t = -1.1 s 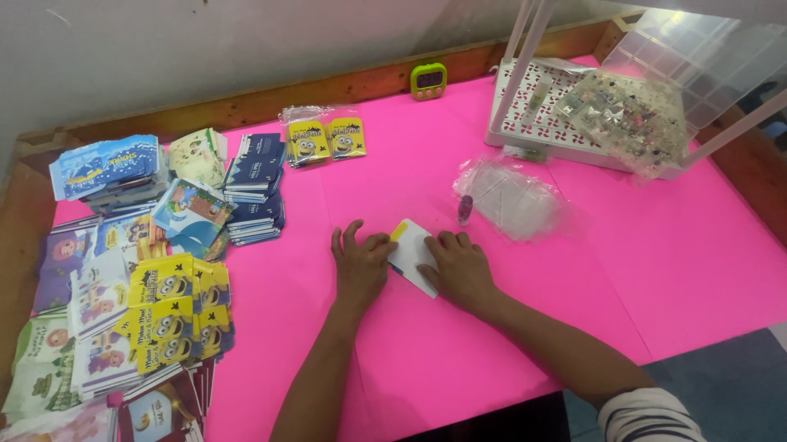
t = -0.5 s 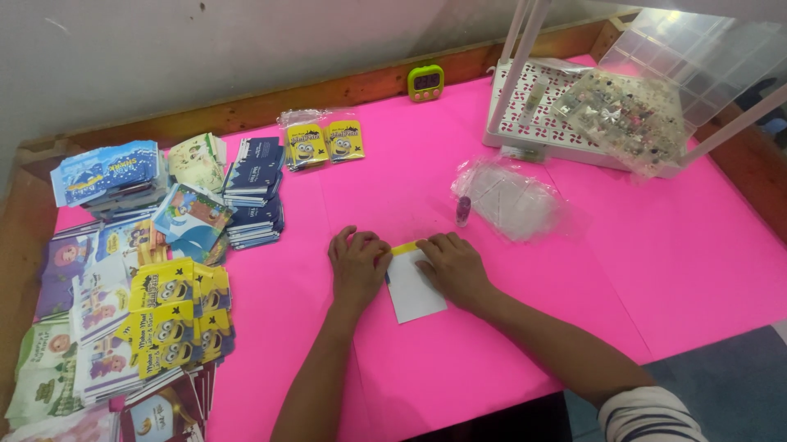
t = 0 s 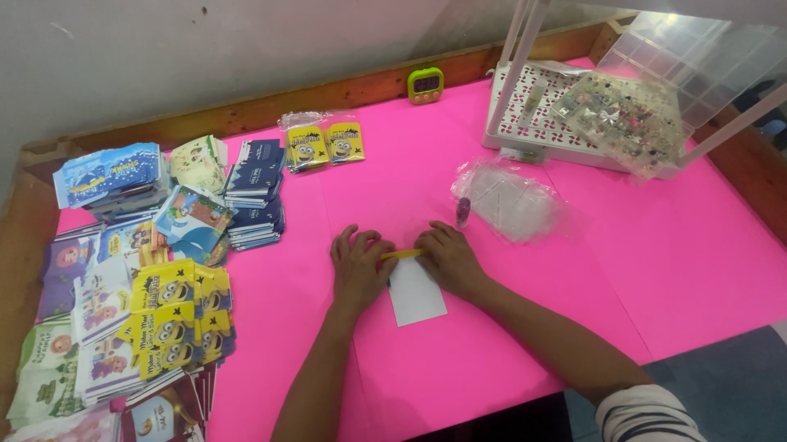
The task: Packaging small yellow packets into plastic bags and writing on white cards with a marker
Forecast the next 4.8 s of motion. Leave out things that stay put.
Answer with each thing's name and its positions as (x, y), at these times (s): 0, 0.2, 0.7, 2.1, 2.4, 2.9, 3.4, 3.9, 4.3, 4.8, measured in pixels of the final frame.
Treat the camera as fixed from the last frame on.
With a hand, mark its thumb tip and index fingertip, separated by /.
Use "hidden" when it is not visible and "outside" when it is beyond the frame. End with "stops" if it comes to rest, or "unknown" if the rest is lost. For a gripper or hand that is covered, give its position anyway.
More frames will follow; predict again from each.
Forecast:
yellow Minion paper envelope: (414, 286) (419, 278) (420, 273) (415, 284) (414, 284) (405, 248) (399, 255) stops
small clear plastic bag: hidden hidden hidden hidden hidden hidden hidden hidden (508, 199) (482, 223)
left hand: (394, 260)/(391, 250) (392, 255)/(389, 253) (399, 277)/(403, 270) (409, 283)/(408, 266) (410, 285)/(407, 265) (393, 250)/(386, 247) (400, 265)/(397, 248) (396, 265)/(388, 230) (394, 266)/(384, 224) (400, 262)/(404, 259)
right hand: (416, 257)/(417, 245) (422, 251)/(420, 242) (432, 250)/(433, 256) (419, 290)/(415, 268) (421, 291)/(420, 270) (418, 260)/(419, 227) (454, 227)/(454, 224) (493, 197)/(497, 199) (494, 187)/(498, 182) (491, 217)/(487, 208)

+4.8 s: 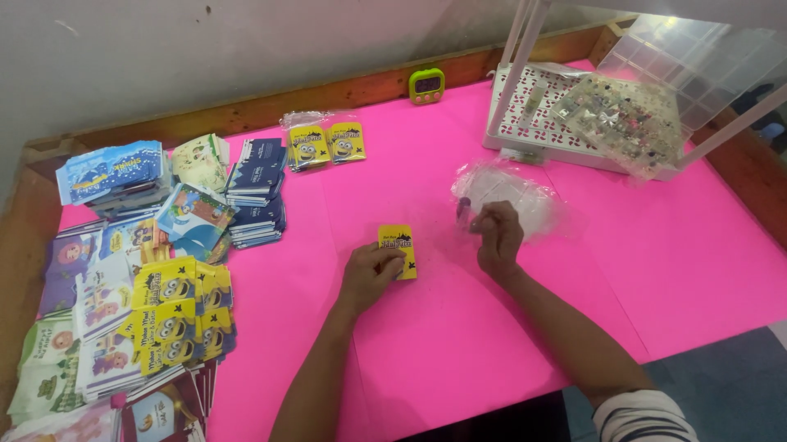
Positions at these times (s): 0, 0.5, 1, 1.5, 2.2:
yellow Minion paper envelope: (397, 252) (405, 255) (393, 249) (394, 251) (382, 240)
small clear plastic bag: (482, 222) (415, 257) (418, 274) (435, 287) (419, 279)
left hand: (400, 260)/(404, 258) (411, 266)/(408, 262) (391, 257)/(391, 265) (396, 260)/(395, 265) (380, 249)/(366, 218)
right hand: (491, 216)/(487, 208) (415, 253)/(421, 235) (425, 246)/(423, 253) (418, 263)/(411, 260) (417, 264)/(411, 253)

